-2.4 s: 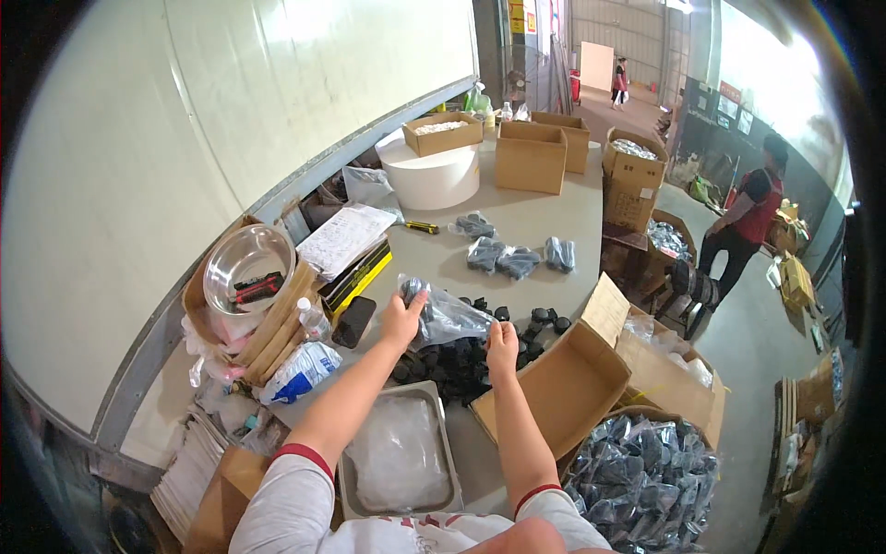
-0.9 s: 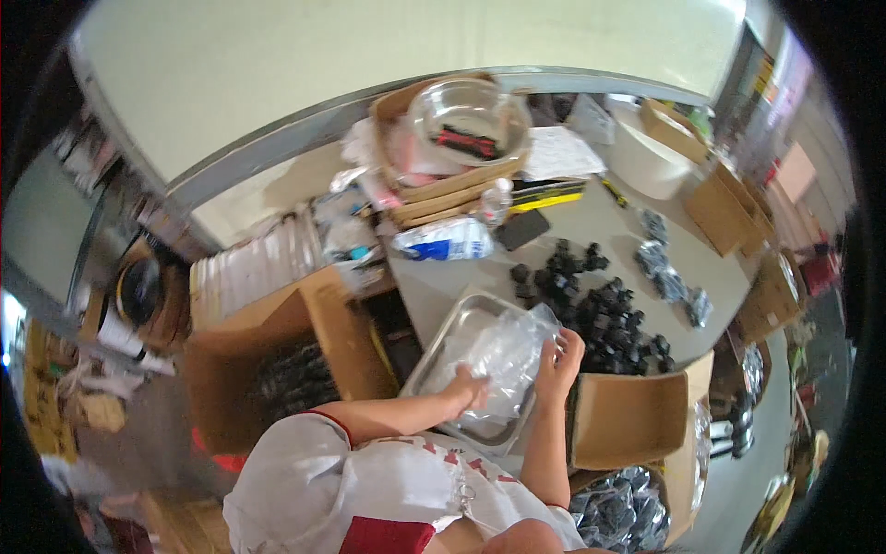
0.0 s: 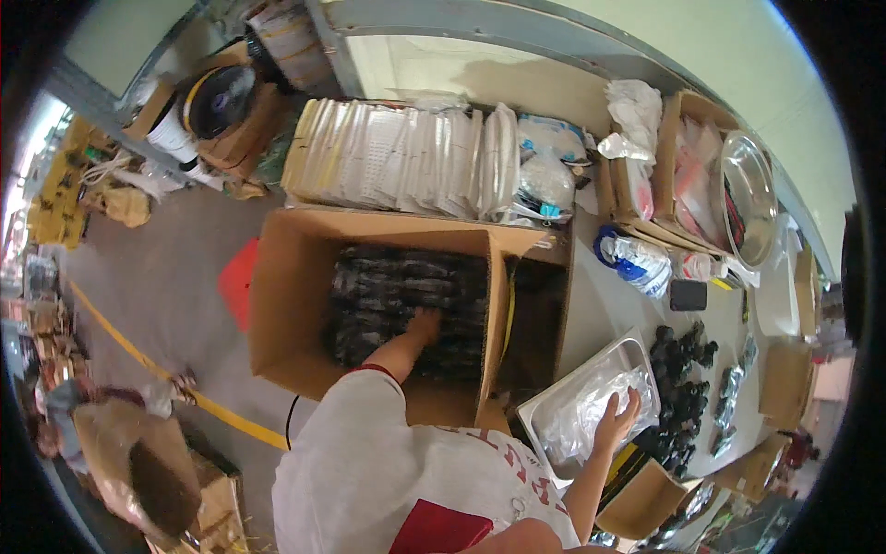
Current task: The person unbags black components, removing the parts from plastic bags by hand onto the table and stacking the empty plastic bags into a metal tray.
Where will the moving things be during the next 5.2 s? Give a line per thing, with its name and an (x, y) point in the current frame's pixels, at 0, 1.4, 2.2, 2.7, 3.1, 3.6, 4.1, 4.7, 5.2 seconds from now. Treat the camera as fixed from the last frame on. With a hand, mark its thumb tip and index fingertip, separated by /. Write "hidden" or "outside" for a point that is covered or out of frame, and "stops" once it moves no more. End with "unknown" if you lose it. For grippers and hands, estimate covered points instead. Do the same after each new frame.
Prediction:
clear plastic bag: hidden (643, 447) (614, 459) (603, 468) (590, 461) (595, 453) (615, 462) (679, 418) (693, 386)
left hand: (436, 329)/(435, 314) (622, 434)/(626, 412) (627, 440)/(625, 414) (613, 459)/(625, 431) (601, 446)/(612, 421) (608, 431)/(610, 401) (631, 431)/(632, 416) (691, 399)/(689, 365) (721, 351)/(710, 342)
right hand: (613, 397)/(628, 388) (633, 466)/(647, 451) (621, 476)/(623, 473) (604, 480)/(606, 477) (599, 474)/(585, 477) (597, 479)/(588, 480) (644, 489)/(634, 483) (674, 455)/(662, 451) (697, 427)/(688, 422)

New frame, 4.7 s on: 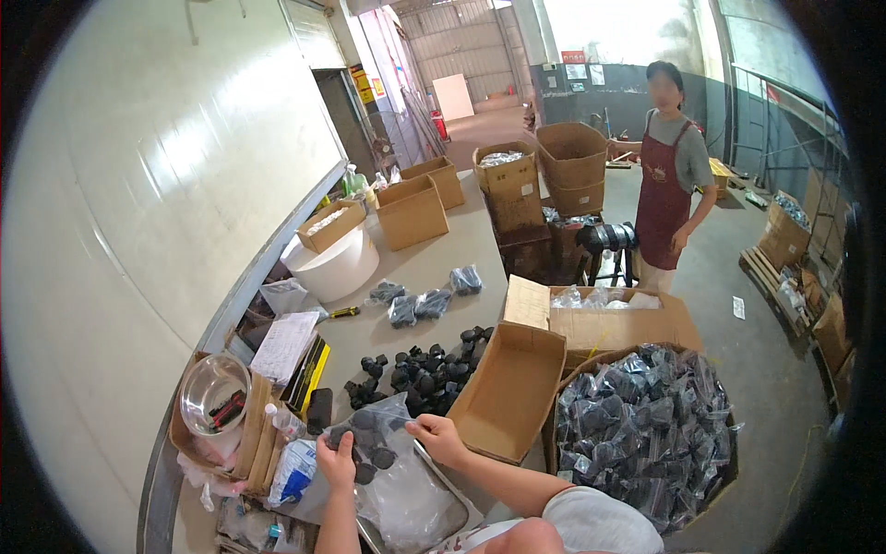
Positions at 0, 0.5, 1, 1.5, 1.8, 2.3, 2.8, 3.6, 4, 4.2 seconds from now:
clear plastic bag: (371, 436) (370, 404) (360, 399) (370, 384) (351, 356) (363, 410) (394, 494) stops
left hand: (349, 433)/(334, 435) (335, 385)/(336, 395) (345, 363)/(342, 365) (336, 354)/(330, 356) (327, 340)/(324, 345) (321, 432)/(324, 435) (393, 547)/(391, 544) outside outside outside
right hand: (407, 424)/(414, 433) (404, 381)/(409, 389) (411, 406)/(416, 400) (413, 407)/(417, 405) (417, 404)/(422, 404) (419, 406)/(422, 404) (384, 513)/(376, 491) (402, 521)/(397, 511) (402, 542)/(398, 532) (407, 542)/(403, 533)

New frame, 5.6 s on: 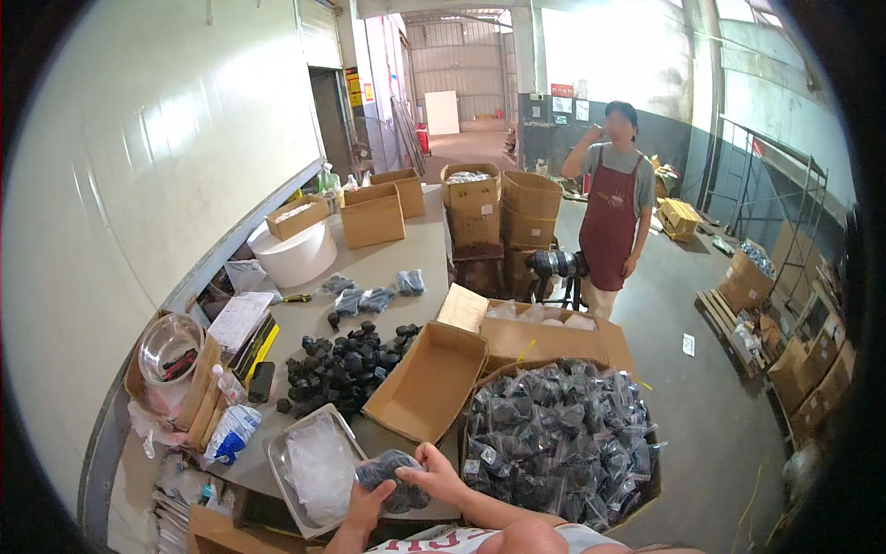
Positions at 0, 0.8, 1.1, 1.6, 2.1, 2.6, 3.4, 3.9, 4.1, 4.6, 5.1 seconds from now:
clear plastic bag: (392, 479) (350, 435) (335, 419) (336, 393) (320, 366) (333, 367) (292, 385) (269, 374) (286, 392) (309, 463) (320, 459)
left hand: (390, 480)/(385, 466) (318, 418)/(329, 414) (315, 407)/(319, 400) (316, 378)/(315, 375) (304, 338)/(312, 346) (306, 344)/(310, 342) (269, 369)/(276, 370) (242, 356)/(246, 356) (258, 406)/(262, 407) (328, 498)/(316, 496) (353, 501)/(323, 465)
right hand: (398, 469)/(412, 465) (376, 402)/(374, 414) (359, 405)/(361, 415) (357, 362)/(360, 367) (356, 371)/(357, 377) (366, 361)/(365, 368) (361, 414)/(365, 416) (358, 428)/(362, 429) (361, 433)/(364, 435) (325, 467)/(316, 450) (338, 449)/(336, 445)

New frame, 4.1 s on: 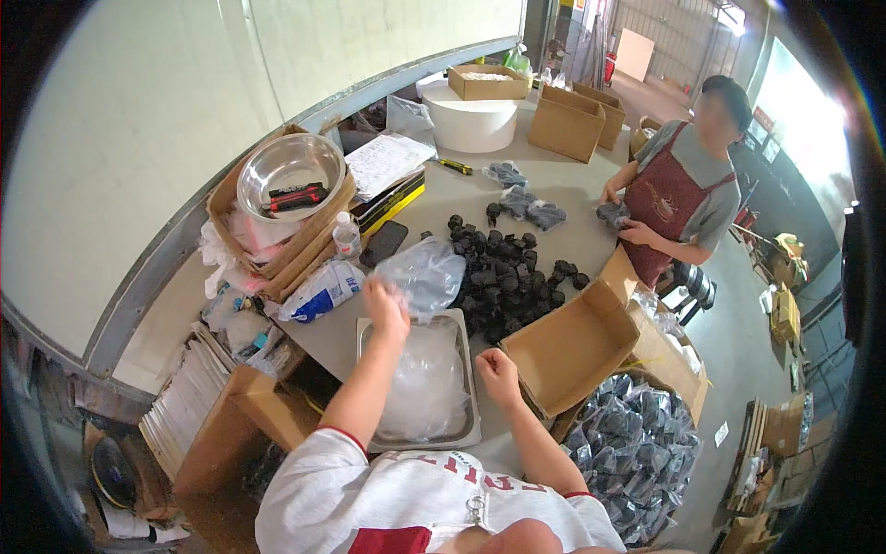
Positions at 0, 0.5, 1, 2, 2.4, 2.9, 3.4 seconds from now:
clear plastic bag: (421, 277) (411, 373) (420, 366) (419, 375) stops
black caster wheel: hidden hidden hidden hidden hidden (514, 337) (533, 391)
left hand: (377, 280)/(382, 283) (411, 419)/(397, 409) (426, 421)/(418, 373) (435, 397)/(429, 372) (449, 397)/(446, 374) unknown
right hand: (479, 359)/(480, 361) (425, 383)/(426, 361) (445, 365)/(445, 359) (453, 360)/(456, 342) (503, 309)/(487, 294) (514, 342)/(517, 318) (527, 405)/(534, 382)

